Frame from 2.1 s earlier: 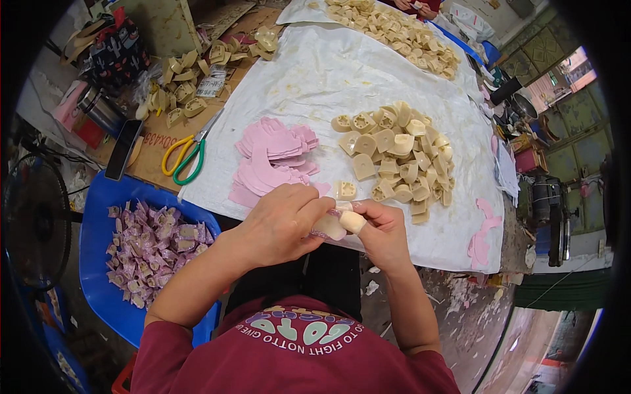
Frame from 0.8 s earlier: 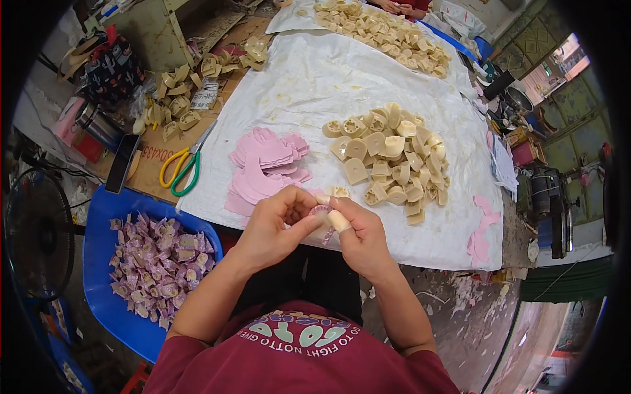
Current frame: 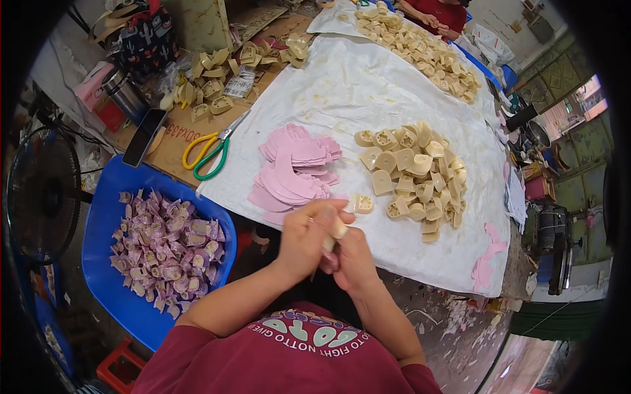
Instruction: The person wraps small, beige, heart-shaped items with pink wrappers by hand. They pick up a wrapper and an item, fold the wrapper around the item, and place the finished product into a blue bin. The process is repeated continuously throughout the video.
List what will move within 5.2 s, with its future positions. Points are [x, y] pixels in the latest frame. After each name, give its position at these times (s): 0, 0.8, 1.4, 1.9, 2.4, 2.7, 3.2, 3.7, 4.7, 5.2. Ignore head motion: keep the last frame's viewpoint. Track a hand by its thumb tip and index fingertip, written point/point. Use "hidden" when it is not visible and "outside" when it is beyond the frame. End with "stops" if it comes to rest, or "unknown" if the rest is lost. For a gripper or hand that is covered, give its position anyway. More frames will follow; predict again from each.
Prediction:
beige plastic piece: [363, 204] [363, 204] [363, 204] [378, 196] [348, 227] [341, 233] [342, 231] [353, 223] [354, 226] [349, 222]
pink wrapper: hidden [282, 179] [312, 207] [321, 199] [334, 199] [314, 203] [316, 205] [344, 212] [337, 230] [324, 209]
left hand: [328, 205]/[343, 205] [292, 214]/[291, 197] [323, 225]/[318, 198] [301, 185]/[320, 180] [318, 185]/[333, 178] [317, 201]/[340, 190] [322, 206]/[346, 194] [333, 212]/[345, 208] [338, 217]/[353, 213] [342, 215]/[343, 213]
right hand: [334, 219]/[320, 240] [295, 183]/[298, 172] [328, 225]/[329, 215] [380, 211]/[393, 192] [340, 240]/[354, 213] [348, 240]/[359, 225] [348, 239]/[363, 224] [365, 239]/[372, 227] [353, 232]/[359, 221] [345, 231]/[353, 222]

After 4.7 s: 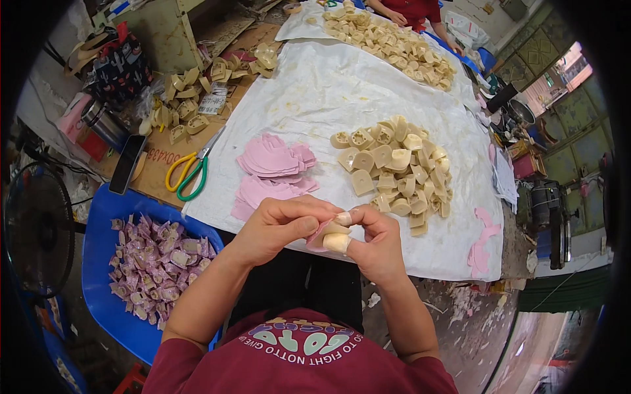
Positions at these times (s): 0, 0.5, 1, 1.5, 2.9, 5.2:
beige plastic piece: [333, 230] [328, 227] [328, 235] [341, 245] [328, 226] [331, 227]
pink wrapper: [317, 237] [302, 218] [314, 227] [355, 236] [324, 217] [339, 231]
left hand: [315, 224]/[330, 218] [319, 222]/[320, 220] [319, 245]/[317, 234] [323, 259]/[333, 253] [329, 223]/[320, 216] [330, 250]/[334, 175]
right hand: [333, 237]/[338, 225] [325, 236]/[334, 227] [328, 251]/[341, 221] [375, 243]/[360, 229] [341, 224]/[339, 217] [349, 218]/[340, 192]

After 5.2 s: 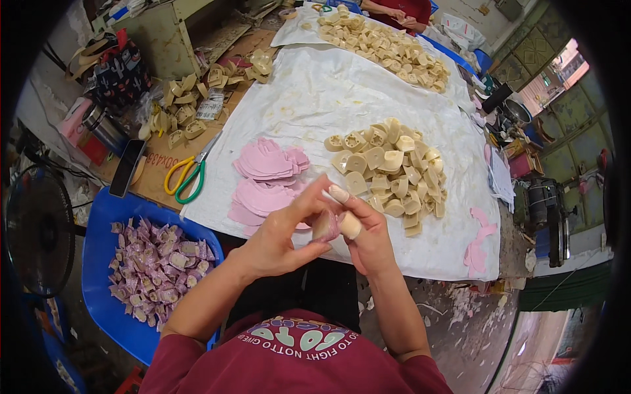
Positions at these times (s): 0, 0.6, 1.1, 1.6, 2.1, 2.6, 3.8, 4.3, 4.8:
beige plastic piece: [323, 226] [330, 238] [318, 233] [327, 230] [319, 217] [320, 214] hidden hidden hidden
pink wrapper: [331, 230] [319, 236] [309, 240] [321, 242] [320, 227] [315, 227] hidden hidden hidden
left hand: [323, 249]/[325, 175] [303, 238]/[344, 214] [306, 240]/[327, 206] [323, 241]/[321, 213] [330, 225]/[311, 207] [322, 220]/[311, 196] [168, 230]/[148, 212] [268, 227]/[263, 210] [253, 199]/[267, 194]
right hand: [341, 217]/[332, 192] [339, 220]/[328, 221] [335, 225]/[328, 218] [345, 215]/[334, 212] [341, 210]/[327, 202] [326, 220]/[327, 196] [276, 205]/[277, 195] [325, 179]/[325, 175] [350, 194]/[343, 187]

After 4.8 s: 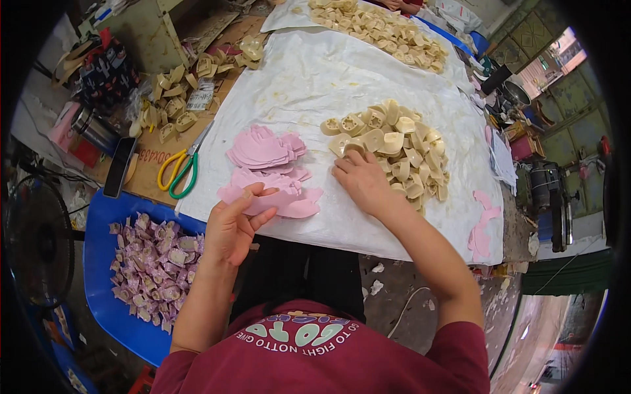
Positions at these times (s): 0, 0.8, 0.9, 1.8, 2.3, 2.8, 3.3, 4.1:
pink wrapper: [258, 199] [307, 193] [299, 200] [305, 203] [302, 216] [304, 222] [290, 211] [337, 223]
left hand: [246, 191]/[261, 184] [283, 185]/[301, 175] [288, 193]/[312, 180] [293, 206]/[309, 199] [304, 222]/[311, 207] [304, 206]/[315, 192] [304, 211]/[306, 207] [305, 244]/[309, 238]
right hand: [348, 179]/[340, 172] [322, 230]/[333, 205] [322, 231]/[332, 211] [332, 228]/[334, 214] [335, 231]/[332, 218] [318, 223]/[328, 211] [313, 225]/[327, 217] [351, 231]/[337, 221]

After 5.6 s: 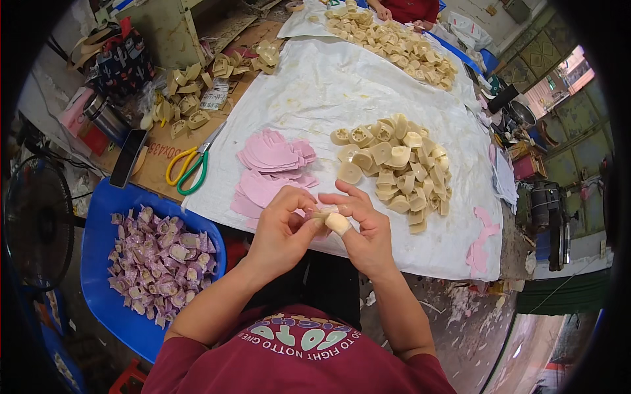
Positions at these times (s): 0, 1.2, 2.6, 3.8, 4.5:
beige plastic piece: [321, 218] [314, 224] [324, 233] [334, 240] [329, 219]
pink wrapper: [323, 209] [316, 242] [324, 233] [327, 249] [328, 231]
left hand: [322, 219]/[314, 211] [306, 198]/[310, 172] [326, 247]/[299, 177] [324, 250]/[335, 221] [342, 227]/[323, 208]
right hand: [332, 221]/[325, 209] [324, 215]/[309, 190] [341, 217]/[319, 205] [351, 226]/[347, 223] [347, 206]/[339, 201]

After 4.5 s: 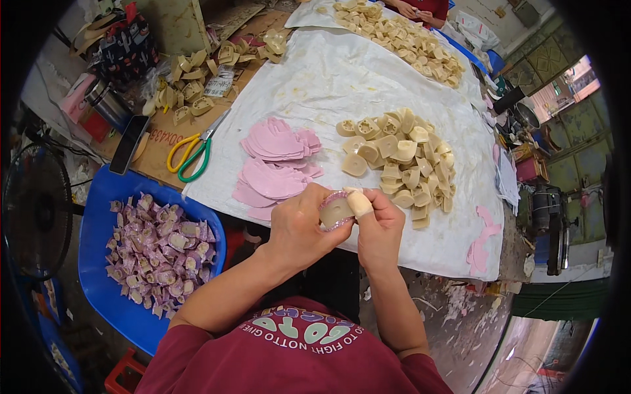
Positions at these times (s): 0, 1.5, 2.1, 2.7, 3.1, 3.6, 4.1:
beige plastic piece: [335, 211] [329, 221] [313, 229] hidden hidden hidden hidden
pink wrapper: [333, 223] [329, 212] [307, 240] hidden hidden hidden hidden
left hand: [348, 220]/[330, 200] [329, 212]/[348, 208] [320, 194]/[336, 186] [141, 233]/[119, 220] [244, 199]/[237, 181] [293, 203]/[292, 190] [262, 172]/[276, 168]
right hand: [354, 198]/[346, 193] [342, 222]/[324, 231] [326, 219]/[311, 243] [298, 202]/[301, 189] [288, 183]/[289, 180] [321, 192]/[319, 185] [359, 182]/[358, 166]

